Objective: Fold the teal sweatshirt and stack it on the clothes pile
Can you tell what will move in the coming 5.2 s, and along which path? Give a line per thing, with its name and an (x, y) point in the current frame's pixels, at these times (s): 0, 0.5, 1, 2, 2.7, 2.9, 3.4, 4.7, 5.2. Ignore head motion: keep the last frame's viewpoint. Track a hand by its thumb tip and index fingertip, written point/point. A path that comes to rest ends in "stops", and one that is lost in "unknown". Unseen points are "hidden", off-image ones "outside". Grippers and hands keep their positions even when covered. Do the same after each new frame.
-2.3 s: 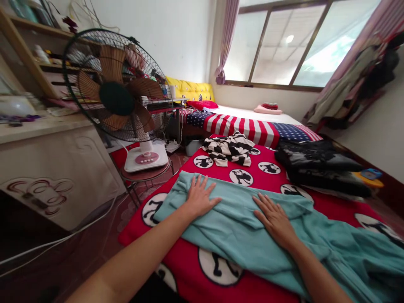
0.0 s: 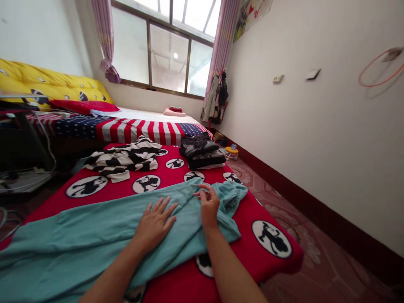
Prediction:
teal sweatshirt: (129, 231) (131, 233) (124, 238) (96, 255) (111, 248) (109, 249) (96, 256) (129, 248) (114, 246)
left hand: (175, 218)/(180, 205) (174, 218)/(179, 205) (175, 217)/(179, 205) (149, 197)/(148, 192) (165, 203)/(167, 194) (163, 201)/(165, 192) (158, 199)/(162, 193) (170, 205)/(168, 203) (181, 224)/(187, 221)
right hand: (204, 191)/(202, 186) (237, 190)/(243, 189) unknown

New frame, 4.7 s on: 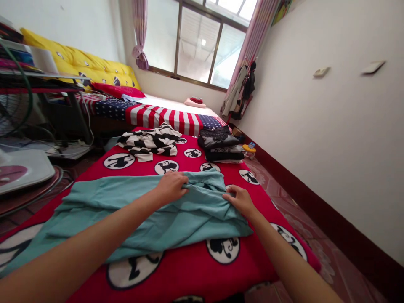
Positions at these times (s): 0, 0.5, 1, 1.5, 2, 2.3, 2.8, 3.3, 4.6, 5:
teal sweatshirt: (155, 217) (143, 213) (142, 213) (140, 213) (142, 215) (141, 216) (141, 215) (143, 215) (180, 203) (185, 198)
left hand: (188, 189)/(186, 187) (195, 208)/(201, 207) (199, 200)/(198, 203) (171, 189)/(172, 183) (172, 188)/(175, 185) (174, 189)/(179, 182) (174, 191)/(184, 181) (184, 199)/(188, 186) (161, 207)/(172, 203) (149, 211)/(159, 203)
right hand: (224, 193)/(228, 195) (238, 214)/(234, 215) (234, 208)/(224, 206) (185, 185)/(187, 189) (188, 177)/(189, 179) (190, 173)/(193, 173) (183, 189)/(186, 183) (191, 183)/(191, 173) (57, 246)/(58, 212) (137, 173)/(134, 174)

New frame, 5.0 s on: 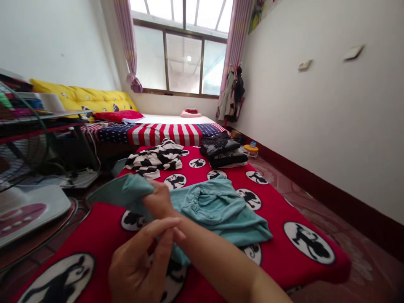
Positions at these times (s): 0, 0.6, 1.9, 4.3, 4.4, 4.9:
teal sweatshirt: (199, 210) (224, 212) (218, 218) (205, 196) (201, 200) (201, 200)
left hand: (170, 230)/(178, 221) (214, 218)/(216, 205) (217, 203)/(206, 185) (138, 181)/(146, 174) (142, 181)/(149, 175) (165, 178)/(169, 177)
right hand: (150, 193)/(147, 194) (242, 202)/(241, 202) (217, 178)/(218, 177) (240, 190)/(242, 189) (244, 191)/(248, 189) (194, 176)/(198, 165)

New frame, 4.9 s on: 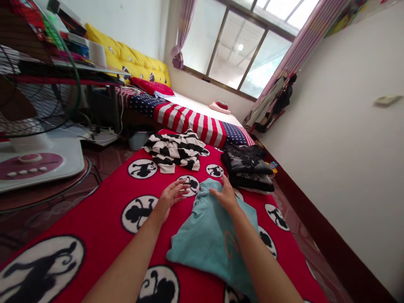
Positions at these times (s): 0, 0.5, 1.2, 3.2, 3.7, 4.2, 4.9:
teal sweatshirt: (215, 234) (216, 227) (223, 227) (257, 146) (254, 155) (254, 157) (255, 160)
left hand: (182, 184)/(185, 181) (217, 219)/(220, 199) (214, 222)/(214, 204) (194, 194)/(192, 193) (196, 196)/(194, 196) (199, 199)/(197, 199) (196, 200)/(198, 199)
right hand: (211, 189)/(219, 177) (211, 177)/(212, 177) (234, 192)/(234, 192) (263, 142)/(264, 142) (263, 150)/(268, 155) unknown

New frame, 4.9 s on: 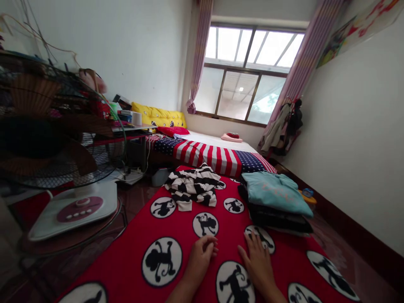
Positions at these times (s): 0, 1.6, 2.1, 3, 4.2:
black and white striped top: (194, 185) (211, 233) (211, 241) (243, 279) outside
left hand: (215, 244)/(218, 242) outside (208, 229)/(205, 213) outside outside
right hand: (241, 245)/(245, 234) (230, 263)/(231, 248) (224, 278)/(227, 254) (338, 275)/(338, 268) outside

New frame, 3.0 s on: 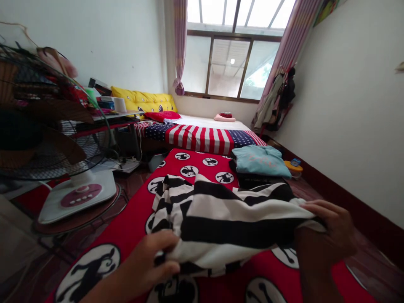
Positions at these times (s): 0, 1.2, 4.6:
black and white striped top: (224, 223) (215, 257) (238, 232)
left hand: (176, 264)/(173, 257) (150, 260)/(159, 248) (201, 212)/(202, 198)
right hand: (296, 210)/(296, 205) (279, 256)/(292, 255) (307, 250)/(319, 253)

